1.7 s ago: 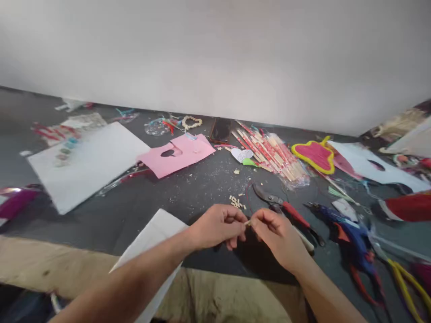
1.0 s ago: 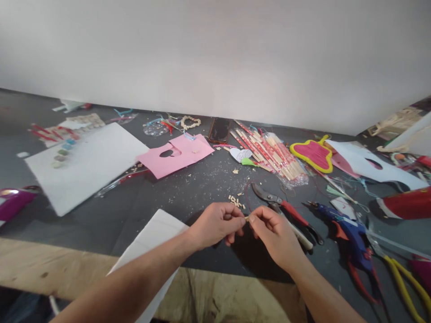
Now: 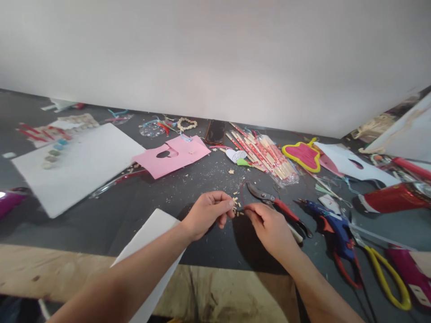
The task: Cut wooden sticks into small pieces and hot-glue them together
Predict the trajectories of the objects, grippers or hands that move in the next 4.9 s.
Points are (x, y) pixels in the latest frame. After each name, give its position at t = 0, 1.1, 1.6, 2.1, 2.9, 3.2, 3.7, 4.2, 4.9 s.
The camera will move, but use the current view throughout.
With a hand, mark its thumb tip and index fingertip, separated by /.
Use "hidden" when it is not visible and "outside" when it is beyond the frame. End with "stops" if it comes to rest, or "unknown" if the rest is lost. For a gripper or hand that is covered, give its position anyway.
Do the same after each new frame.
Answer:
red and white handled pruning shears: (276, 206) (271, 194) (253, 199) (250, 202) (251, 207) stops
short wooden stick: (235, 200) (229, 190) (220, 178) (223, 183) (226, 191) stops
left hand: (236, 200)/(232, 208) (231, 192)/(230, 198) (221, 180)/(222, 187) (223, 183)/(224, 190) (226, 193)/(228, 201) (225, 193)/(227, 202) (226, 194)/(226, 204) (228, 196)/(224, 209) (228, 194)/(225, 208)
right hand: (250, 211)/(243, 211) (271, 213)/(265, 197) (269, 219)/(253, 203) (268, 223)/(252, 206) (256, 216)/(257, 198) (259, 215)/(255, 199) (264, 214)/(258, 193) (262, 218)/(255, 201) (262, 216)/(255, 194)

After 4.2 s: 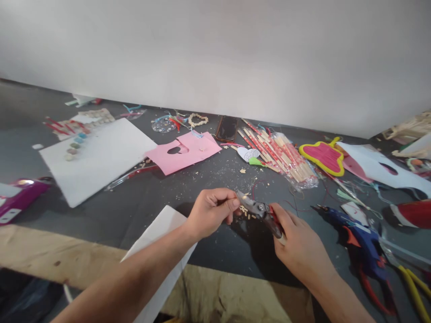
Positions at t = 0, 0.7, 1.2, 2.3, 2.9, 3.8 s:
red and white handled pruning shears: (264, 213) (263, 210) (265, 212) (263, 211) (277, 202) (275, 202)
short wooden stick: (239, 198) (238, 196) (240, 195) (237, 194) (234, 186) (231, 179)
left hand: (242, 199)/(237, 213) (242, 197)/(238, 212) (244, 197)/(241, 207) (243, 195)/(243, 203) (236, 185)/(238, 192) (232, 174)/(237, 186)
right hand: (276, 224)/(269, 205) (276, 222)/(270, 197) (276, 224)/(269, 205) (273, 218)/(269, 204) (276, 214)/(285, 200) (242, 123)/(243, 119)

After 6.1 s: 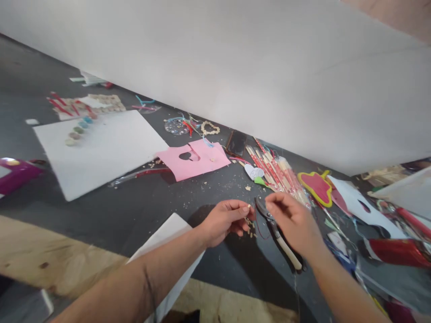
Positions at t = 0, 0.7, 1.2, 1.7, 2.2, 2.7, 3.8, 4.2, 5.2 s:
short wooden stick: (249, 207) (246, 205) (252, 217) (259, 237) (258, 238) (257, 240) (257, 238) (256, 235) (251, 211)
left hand: (253, 206)/(253, 211) (250, 208)/(248, 208) (257, 219)/(252, 222) (265, 239)/(259, 241) (265, 239)/(259, 245) (264, 243)/(258, 248) (261, 239)/(257, 245) (259, 237)/(255, 244) (253, 212)/(250, 217)
right hand: (268, 201)/(265, 201) (261, 235)/(256, 235) (259, 237)/(257, 240) (265, 238)/(262, 241) (265, 239)/(259, 238) (263, 237)/(259, 243) (262, 234)/(259, 243) (262, 233)/(258, 239) (286, 238)/(285, 240)

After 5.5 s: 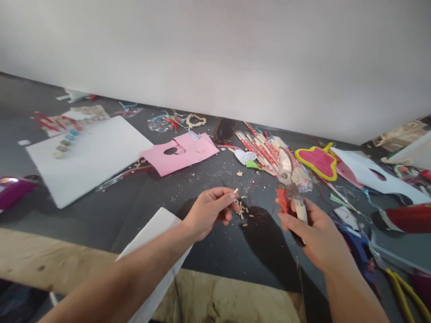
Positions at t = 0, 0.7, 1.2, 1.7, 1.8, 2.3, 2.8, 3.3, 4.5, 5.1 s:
red and white handled pruning shears: (290, 188) (257, 205) (258, 206) (258, 210) (258, 211) (259, 207) (256, 211) (256, 207) (276, 196) (267, 197)
short wooden stick: (236, 191) (226, 180) (230, 188) (233, 193) (232, 192) (231, 191) (231, 196) (233, 192) (233, 192) (228, 186)
left hand: (237, 192)/(237, 198) (228, 182)/(228, 189) (232, 188)/(233, 197) (233, 192)/(233, 204) (233, 193)/(232, 205) (232, 191)/(234, 198) (234, 197)/(230, 210) (235, 194)/(236, 199) (234, 190)/(235, 197) (230, 184)/(232, 191)
right hand: (282, 211)/(283, 208) (276, 227)/(257, 207) (278, 227)/(259, 208) (261, 222)/(264, 198) (262, 221)/(264, 202) (272, 218)/(266, 201) (274, 223)/(261, 200) (270, 220)/(262, 202) (272, 207)/(283, 190) (268, 190)/(260, 181)

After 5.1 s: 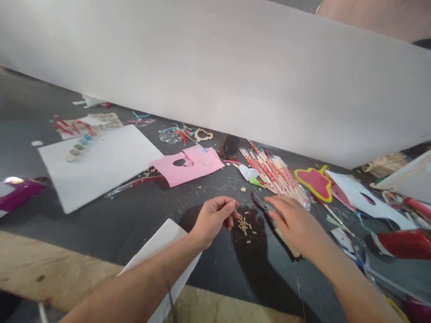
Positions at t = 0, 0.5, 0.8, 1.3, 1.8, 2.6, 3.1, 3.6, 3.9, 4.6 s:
short wooden stick: (236, 203) (226, 191) (227, 190) (230, 192) (233, 202) (251, 233) (250, 237) (253, 237) (254, 240) (255, 243)
left hand: (239, 202)/(238, 207) (229, 186)/(230, 196) (228, 185)/(230, 194) (232, 191)/(235, 194) (238, 204)/(235, 204) (255, 236)/(254, 234) (254, 240)/(255, 242) (257, 240)/(255, 247) (257, 243)/(255, 250) (260, 247)/(255, 253)
right hand: (271, 208)/(263, 199) (249, 149)/(250, 146) (247, 149)/(249, 144) (248, 211)/(244, 214) (264, 230)/(257, 229) (260, 237)/(254, 237) (261, 242)/(251, 238) (259, 241)/(256, 241) (259, 244)/(253, 238) (258, 244)/(252, 241)

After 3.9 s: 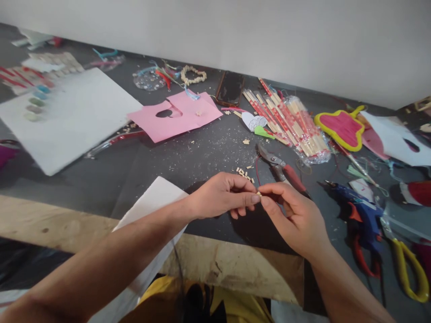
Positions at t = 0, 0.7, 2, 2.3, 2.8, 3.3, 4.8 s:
short wooden stick: (258, 194) (259, 197) (258, 198) (260, 196) (258, 196) (258, 193) (254, 183)
left hand: (262, 197)/(259, 204) (265, 201)/(258, 208) (259, 201)/(257, 206) (259, 208)/(264, 205) (262, 202)/(261, 203) (260, 196)/(258, 201) (255, 185)/(253, 194)
right hand: (264, 198)/(258, 191) (263, 198)/(256, 194) (259, 197)/(260, 204) (266, 192)/(266, 202) (264, 191)/(265, 201) (263, 189)/(264, 201) (263, 190)/(260, 192)

